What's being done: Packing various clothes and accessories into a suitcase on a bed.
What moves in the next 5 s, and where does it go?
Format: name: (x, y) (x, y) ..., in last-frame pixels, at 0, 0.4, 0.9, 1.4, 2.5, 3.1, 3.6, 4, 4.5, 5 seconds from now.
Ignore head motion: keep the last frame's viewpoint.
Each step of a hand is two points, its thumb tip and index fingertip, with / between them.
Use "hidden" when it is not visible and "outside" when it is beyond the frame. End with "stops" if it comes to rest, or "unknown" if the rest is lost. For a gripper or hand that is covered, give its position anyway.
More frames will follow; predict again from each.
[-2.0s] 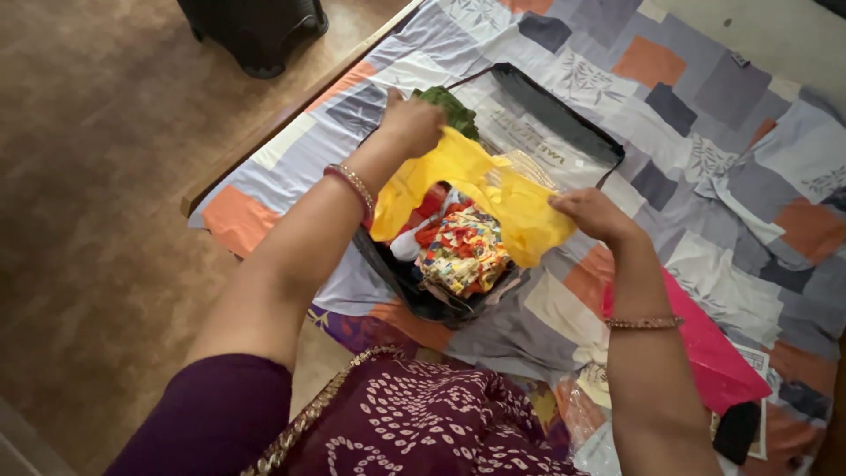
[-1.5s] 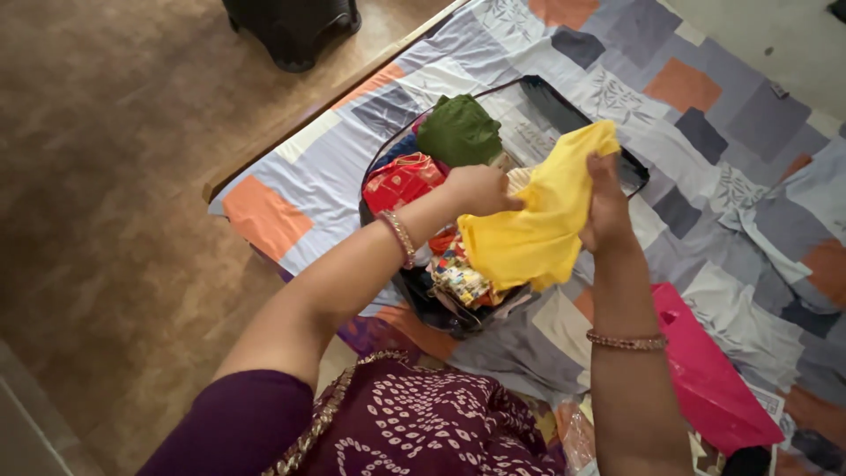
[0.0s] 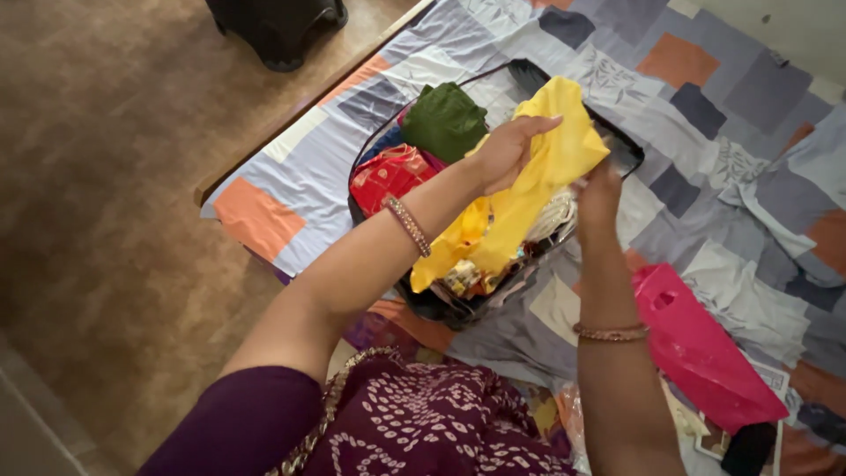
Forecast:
yellow blouse: (529, 182) (537, 184) (561, 202) (594, 216) (537, 233) (552, 227) (549, 228) (561, 229) (543, 219) (538, 205)
left hand: (555, 117)/(580, 127) (554, 127)/(561, 154) (521, 155)/(517, 166) (542, 219)/(558, 194) (578, 181)/(579, 180) (551, 168)/(542, 171) (586, 167)/(569, 177) (501, 215)/(533, 205) (538, 180)/(536, 175) (572, 159)/(556, 151)
right hand: (592, 150)/(572, 158) (616, 134)/(609, 125) (624, 131)/(608, 130) (810, 123)/(722, 158) (560, 196)/(558, 190) (635, 180)/(618, 179) (632, 176)/(602, 169) (658, 166)/(654, 120) (590, 188)/(600, 142) (590, 162)/(594, 147)

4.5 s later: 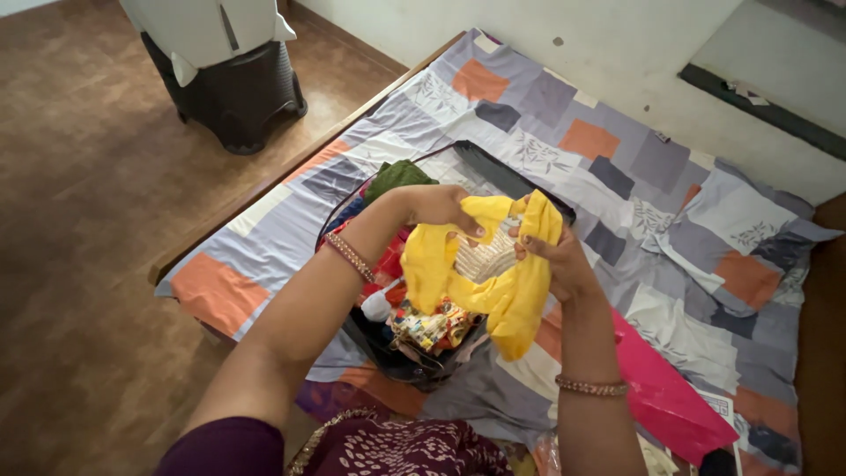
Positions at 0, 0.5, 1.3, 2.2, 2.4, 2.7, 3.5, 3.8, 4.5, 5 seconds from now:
yellow blouse: (489, 271) (484, 260) (482, 257) (485, 263) (493, 254) (485, 261) (484, 265) (483, 268) (466, 264) (472, 250)
left hand: (480, 238)/(479, 235) (505, 219)/(492, 214) (517, 207)/(507, 220) (510, 211)/(492, 207) (508, 219)/(491, 209) (503, 226)/(482, 208) (495, 223)/(503, 223) (486, 225)/(494, 227) (418, 238)/(408, 225) (411, 192)/(411, 193)
right hand: (523, 241)/(525, 204) (520, 221)/(522, 208) (531, 215)/(516, 202) (519, 217)/(529, 192) (513, 217)/(529, 194) (509, 218)/(528, 195) (554, 237)/(546, 239) (535, 258)/(541, 256) (541, 259)/(570, 258) (569, 269)/(577, 284)

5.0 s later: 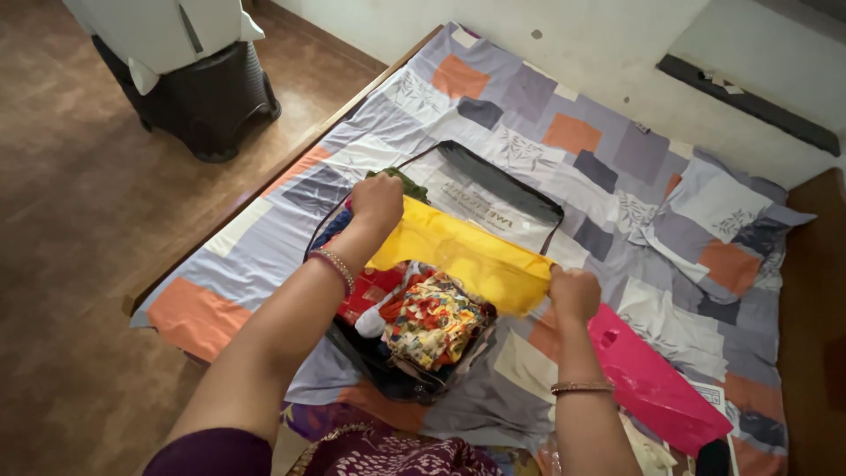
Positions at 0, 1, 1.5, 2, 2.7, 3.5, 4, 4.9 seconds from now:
yellow blouse: (456, 251) (471, 207) (439, 292) (455, 288) (455, 285) (455, 263) (496, 252) (428, 309)
left hand: (393, 195)/(392, 196) (391, 174)/(396, 150) (356, 276)/(350, 266) (424, 258)/(433, 245) (481, 244)/(494, 233) (445, 177)/(435, 171) (484, 309)/(488, 292) (425, 293)/(427, 271)
right hand: (553, 267)/(562, 281) (567, 256)/(573, 246) (491, 355)/(485, 351) (473, 299)/(469, 297) (470, 294)/(472, 256) (504, 300)/(477, 266) (494, 258)/(508, 218) (447, 297)/(448, 295)

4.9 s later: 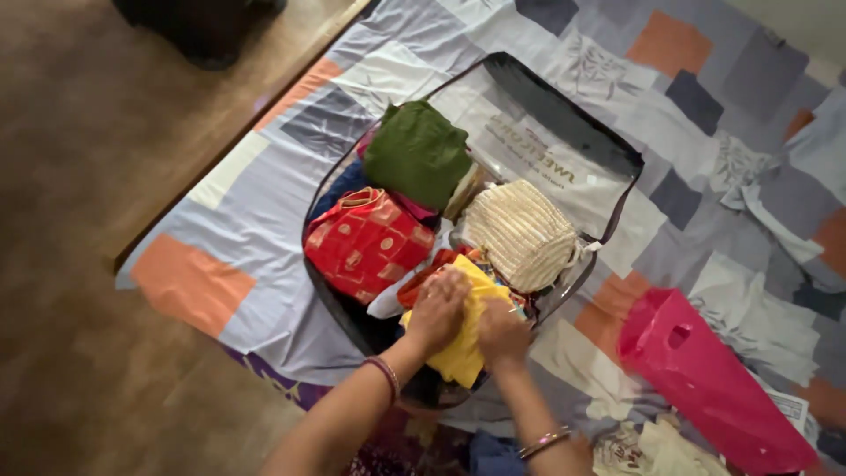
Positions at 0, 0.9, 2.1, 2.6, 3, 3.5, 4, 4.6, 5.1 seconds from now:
yellow blouse: (463, 321) (453, 325) (423, 308) (445, 303) stops
blue cloth face mask: (496, 456) (496, 456) (496, 456) (468, 452) (492, 421) (548, 297) (525, 309) (499, 315) (571, 292)
left hand: (461, 303)/(463, 277) (465, 304)/(474, 277) (473, 313)/(477, 272) (488, 309)/(477, 268) (483, 306)/(467, 266) (529, 265)/(507, 197) (523, 288)/(507, 267) (464, 210)/(459, 205) (527, 245)/(533, 230)
right hand: (486, 306)/(486, 302) (465, 313)/(478, 284) (476, 352)/(494, 323) (486, 452)/(483, 424) (493, 409)/(489, 413) (579, 260)/(542, 241) (500, 288)/(500, 256) (515, 311)/(506, 281) (633, 254)/(651, 243)

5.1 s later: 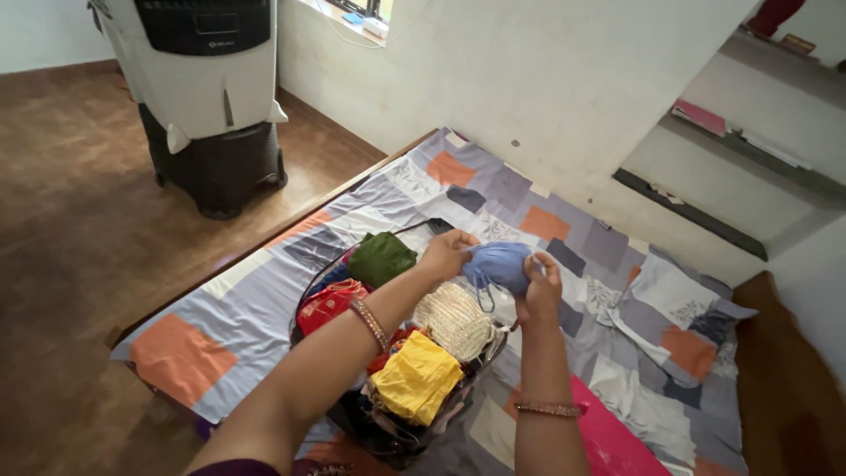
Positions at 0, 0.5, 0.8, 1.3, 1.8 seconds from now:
blue cloth face mask: (498, 264) (521, 260) (522, 271) (492, 314) (501, 286)
left hand: (476, 256)/(478, 251) (494, 251)/(488, 236) (496, 239)/(488, 238) (454, 210)/(440, 223) (491, 264)/(483, 232)
right hand: (528, 258)/(536, 253) (555, 259)/(561, 256) (556, 259)/(553, 257) (521, 283)/(507, 281) (538, 282)/(544, 252)

